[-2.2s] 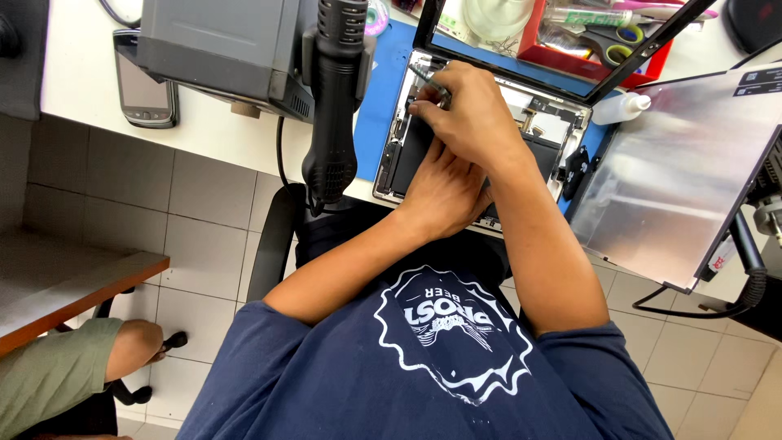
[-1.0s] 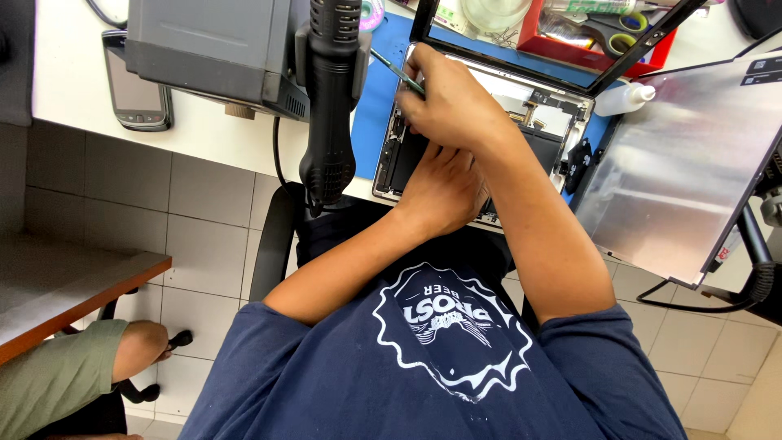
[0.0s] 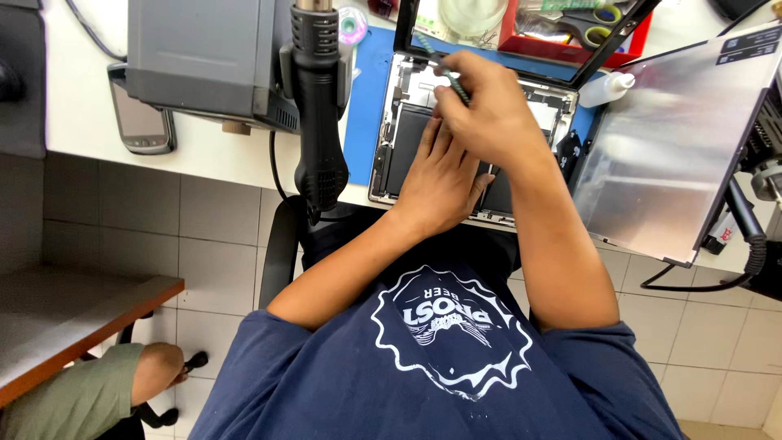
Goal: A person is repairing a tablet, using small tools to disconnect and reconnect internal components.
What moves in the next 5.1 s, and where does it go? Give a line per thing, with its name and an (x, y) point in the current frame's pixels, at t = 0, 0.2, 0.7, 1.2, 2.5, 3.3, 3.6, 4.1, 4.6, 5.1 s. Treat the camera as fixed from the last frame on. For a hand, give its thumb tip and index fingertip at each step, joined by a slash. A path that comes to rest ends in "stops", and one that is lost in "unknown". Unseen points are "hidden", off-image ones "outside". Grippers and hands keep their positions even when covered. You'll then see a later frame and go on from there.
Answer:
green metal tweezers: (448, 76) (499, 72) (538, 71) (537, 63) (537, 89) (582, 102) (609, 122) (595, 125) (558, 140) (543, 141)
left hand: (490, 173)/(484, 130) (487, 168)/(480, 119) (405, 106)/(395, 80) (393, 105)/(390, 91) (408, 102)/(406, 110) (432, 107)/(425, 111) (448, 111)/(441, 118) (479, 120)/(476, 119) (440, 84)/(443, 81) (454, 83)/(446, 93)
right hand: (441, 90)/(434, 73) (488, 83)/(478, 80) (525, 79)/(512, 70) (522, 75)/(504, 64) (522, 80)/(522, 79) (573, 92)/(580, 86) (597, 111)/(606, 106) (586, 116)/(592, 112) (542, 126)/(549, 122) (525, 132)/(530, 126)

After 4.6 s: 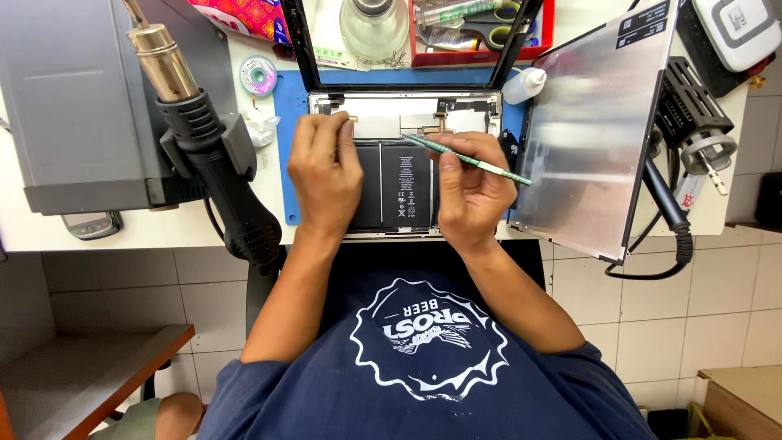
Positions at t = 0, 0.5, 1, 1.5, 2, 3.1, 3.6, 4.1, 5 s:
green metal tweezers: (467, 159) (450, 165) (438, 178) (476, 190) (464, 183) (463, 139) (510, 152) (520, 152) hidden
left hand: (349, 120)/(353, 116) (360, 118)/(356, 128) (342, 122)/(343, 127) (366, 111)/(370, 110) (301, 110)/(302, 108) (467, 147)/(469, 143) (518, 140)/(508, 147) (522, 155)/(509, 152) (574, 169)/(592, 135)
right hand: (448, 148)/(455, 143) (430, 159)/(435, 151) (416, 168)/(424, 162) (452, 182)/(457, 173) (439, 175)/(443, 167) (462, 172)/(482, 157) (613, 201)/(621, 170) (591, 198)/(605, 165) (664, 231)/(659, 195)

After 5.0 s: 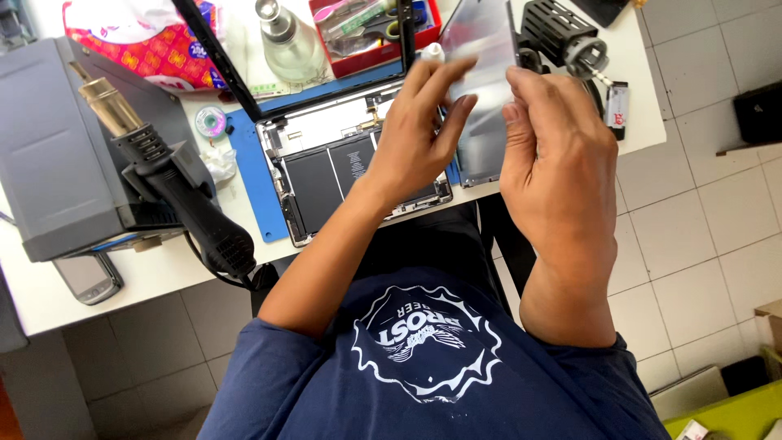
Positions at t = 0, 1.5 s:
silver-backed LCD panel: (483, 83) (470, 98)
left hand: (466, 98)/(468, 64) (506, 184)/(520, 109)
right hand: (519, 100)/(510, 77) (542, 178)/(527, 152)

